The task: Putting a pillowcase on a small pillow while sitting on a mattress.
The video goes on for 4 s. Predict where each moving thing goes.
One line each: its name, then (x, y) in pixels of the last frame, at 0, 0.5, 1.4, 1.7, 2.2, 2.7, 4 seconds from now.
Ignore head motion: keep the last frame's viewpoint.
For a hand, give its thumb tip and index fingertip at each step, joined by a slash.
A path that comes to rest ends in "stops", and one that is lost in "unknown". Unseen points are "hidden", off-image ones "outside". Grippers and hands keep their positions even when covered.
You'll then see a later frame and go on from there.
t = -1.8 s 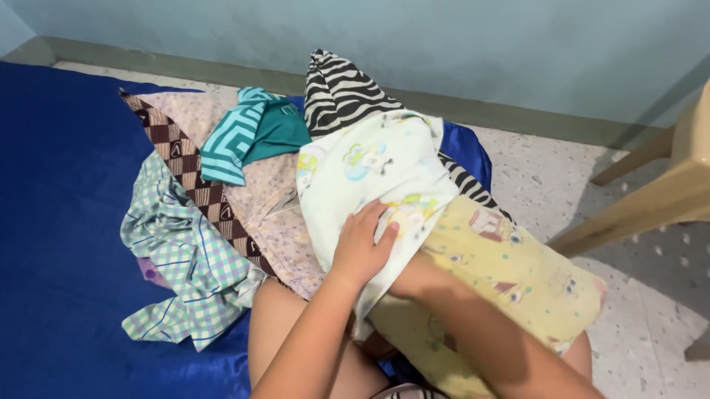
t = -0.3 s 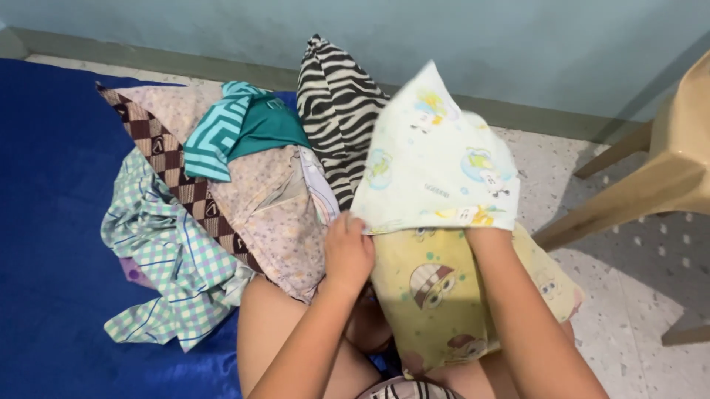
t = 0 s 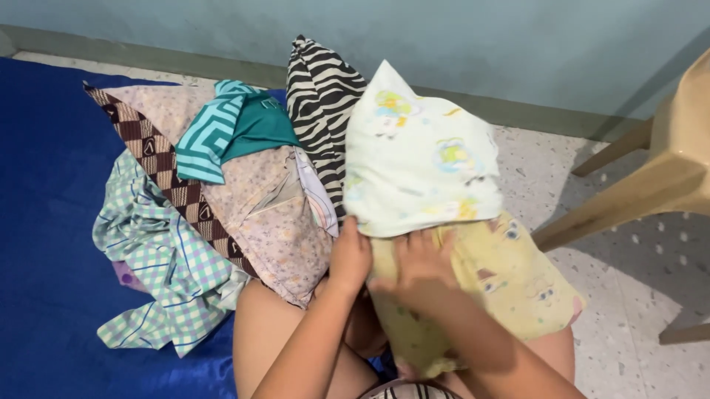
white cartoon-print pillowcase: (419, 164) (443, 153) (420, 148) (414, 149) (395, 152) (409, 106) (397, 130)
small yellow cartoon pillow: (472, 283) (468, 271) (482, 233) (412, 255) (385, 251) (367, 184) (357, 204)
left hand: (361, 232)/(357, 218) (436, 264)/(438, 247) (402, 248)/(395, 248) (322, 225)/(313, 227) (423, 287)/(420, 284) (400, 249)/(404, 227) (394, 285)/(379, 281)
right hand: (381, 272)/(402, 216) (414, 206)/(432, 183) (412, 197)/(431, 175) (395, 244)/(391, 225) (431, 218)/(433, 215) (437, 124)/(425, 122) (421, 172)/(428, 175)

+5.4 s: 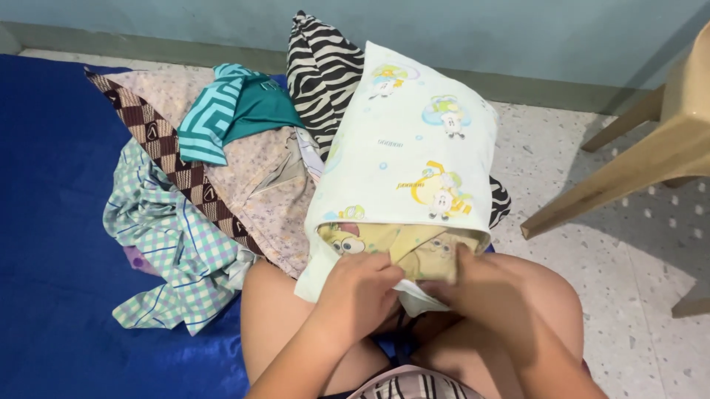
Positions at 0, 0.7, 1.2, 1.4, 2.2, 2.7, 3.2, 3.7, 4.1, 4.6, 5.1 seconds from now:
white cartoon-print pillowcase: (410, 161) (398, 153) (411, 141) (423, 141) (396, 132) (400, 150) (396, 146) (400, 149) (387, 148) (382, 146) (388, 141)
small yellow cartoon pillow: (399, 246) (373, 225) (388, 233) (388, 233) (378, 247) (358, 256) (378, 261) (449, 250) (400, 257) (339, 238) (345, 242)
left hand: (391, 291)/(390, 285) (431, 324)/(431, 325) (325, 203)/(309, 188) (328, 198)/(327, 193) (351, 235)/(341, 222) (328, 256)/(306, 241) (354, 252)/(353, 234) (329, 240)/(328, 229) (354, 246)/(350, 226) (411, 203)/(410, 185) (425, 232)/(423, 215)
right hand: (427, 289)/(463, 245) (413, 213)/(426, 191) (438, 247)/(452, 209) (400, 259)/(396, 221) (389, 231)/(385, 220) (362, 233)/(359, 214) (371, 230)/(373, 220) (367, 240)/(367, 229) (438, 222)/(463, 206) (472, 214)/(461, 197) (427, 236)/(457, 219)

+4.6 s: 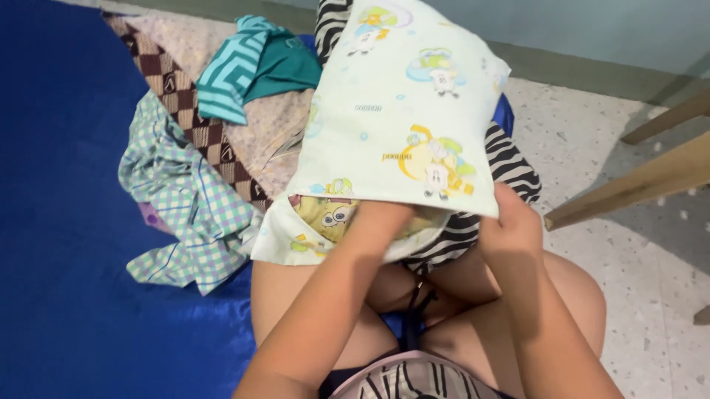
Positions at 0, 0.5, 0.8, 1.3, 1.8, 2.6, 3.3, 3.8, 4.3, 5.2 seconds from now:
white cartoon-print pillowcase: (397, 122) (405, 115) (400, 118) (420, 172) (415, 179) (444, 197) (429, 144) (348, 104) (352, 102) (355, 102)
small yellow cartoon pillow: (344, 218) (350, 221) (352, 223) (348, 264) (336, 266) (438, 365) (420, 284) (347, 198) (325, 199) (324, 192)
left hand: (423, 187)/(424, 167) (436, 218)/(435, 199) (432, 261)/(443, 246) (464, 242)/(465, 216) (461, 240)/(452, 233) (462, 273)/(460, 238) (417, 176)/(442, 155) (333, 144)/(340, 122) (424, 218)/(425, 205) (403, 195)/(404, 171)
right hand: (490, 206)/(480, 186) (438, 222)/(471, 206) (444, 231)/(443, 216) (500, 204)/(496, 204) (486, 234)/(486, 222) (470, 240)/(466, 231) (463, 223)/(470, 190) (403, 202)/(416, 172) (406, 214)/(403, 191) (420, 194)/(416, 188)

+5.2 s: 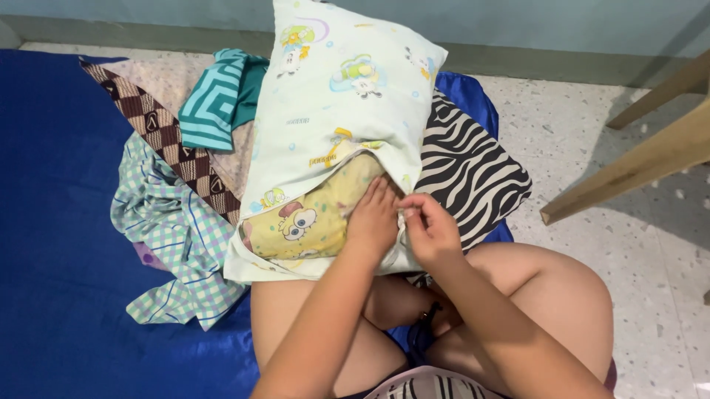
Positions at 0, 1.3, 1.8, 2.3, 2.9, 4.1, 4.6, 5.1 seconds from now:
white cartoon-print pillowcase: (338, 127) (337, 135) (334, 135) (344, 140) (345, 150) (392, 8) (359, 141) (347, 160)
small yellow cartoon pillow: (316, 216) (318, 233) (307, 232) (265, 223) hidden hidden hidden hidden
left hand: (394, 212)/(393, 188) (412, 238)/(425, 216) (412, 221)/(411, 214) (337, 200)/(332, 204) (224, 205)/(221, 212) (186, 170)/(183, 152) (306, 134)/(275, 99) (306, 171)/(284, 142)
right hand: (408, 210)/(404, 205) (426, 230)/(419, 233) (410, 225)/(411, 207) (440, 227)/(440, 217) (393, 227)/(389, 217) (372, 117)/(344, 85) (302, 135)/(288, 106) (430, 101)/(445, 96)

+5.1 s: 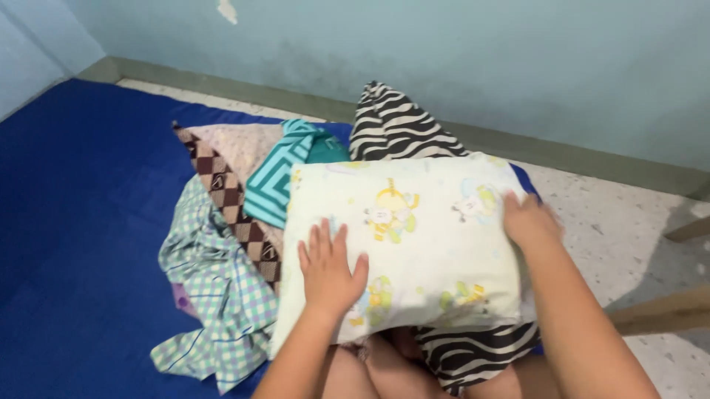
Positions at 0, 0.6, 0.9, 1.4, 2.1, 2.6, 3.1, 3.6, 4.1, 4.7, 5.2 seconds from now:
white cartoon-print pillowcase: (405, 244) (407, 256) (413, 260) (416, 256) (416, 239) (409, 243) (410, 237) (398, 257) (444, 260) (449, 353) (425, 346)
left hand: (363, 256)/(345, 223) (356, 195)/(332, 178) (365, 192)/(340, 173) (392, 248)/(378, 215) (394, 193)/(388, 166) (348, 165)/(330, 158) (389, 234)/(381, 205) (328, 307)/(294, 271) (279, 269)/(267, 238) (393, 228)/(361, 179) (325, 271)/(323, 253)
right hand: (503, 190)/(518, 184) (474, 181)/(481, 173) (518, 196)/(527, 197) (454, 244)/(459, 212) (403, 193)/(398, 171) (497, 179)/(499, 185) (410, 240)/(409, 211) (512, 297)/(542, 264) (653, 248)/(637, 237) (448, 214)/(454, 186) (486, 239)/(484, 236)

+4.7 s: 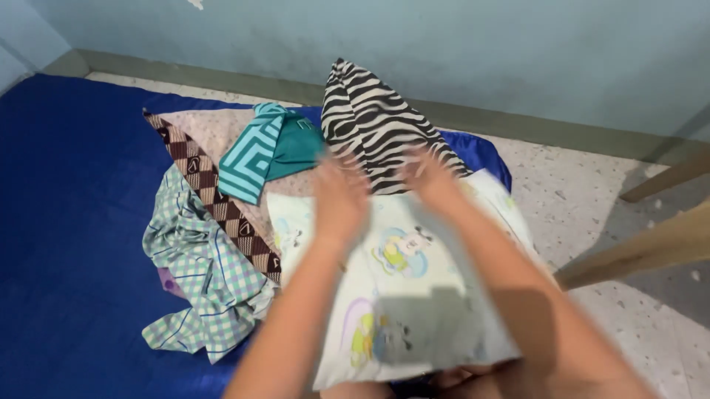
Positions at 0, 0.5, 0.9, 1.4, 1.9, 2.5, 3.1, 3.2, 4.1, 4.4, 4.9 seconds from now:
white cartoon-print pillowcase: (405, 283) (390, 289) (402, 269) (395, 275) (406, 264) (419, 256) (365, 186) (356, 186) (375, 198) (380, 194) (382, 212)
left hand: (355, 185)/(327, 146) (303, 234)/(300, 221) (367, 222)/(362, 199) (337, 261)/(312, 235) (370, 310)/(357, 270) (254, 257)/(254, 258) (348, 236)/(340, 205) (324, 244)/(310, 213) (334, 214)/(313, 187) (349, 248)/(315, 212) (278, 262)/(274, 242)
right hand: (403, 175)/(407, 152) (442, 203)/(442, 202) (383, 233)/(379, 208) (484, 229)/(496, 215) (446, 270)/(452, 242) (543, 199)/(536, 201) (382, 236)/(382, 204) (419, 225)/(427, 195) (474, 199)/(494, 185) (477, 224)/(485, 208) (491, 202)/(490, 188)

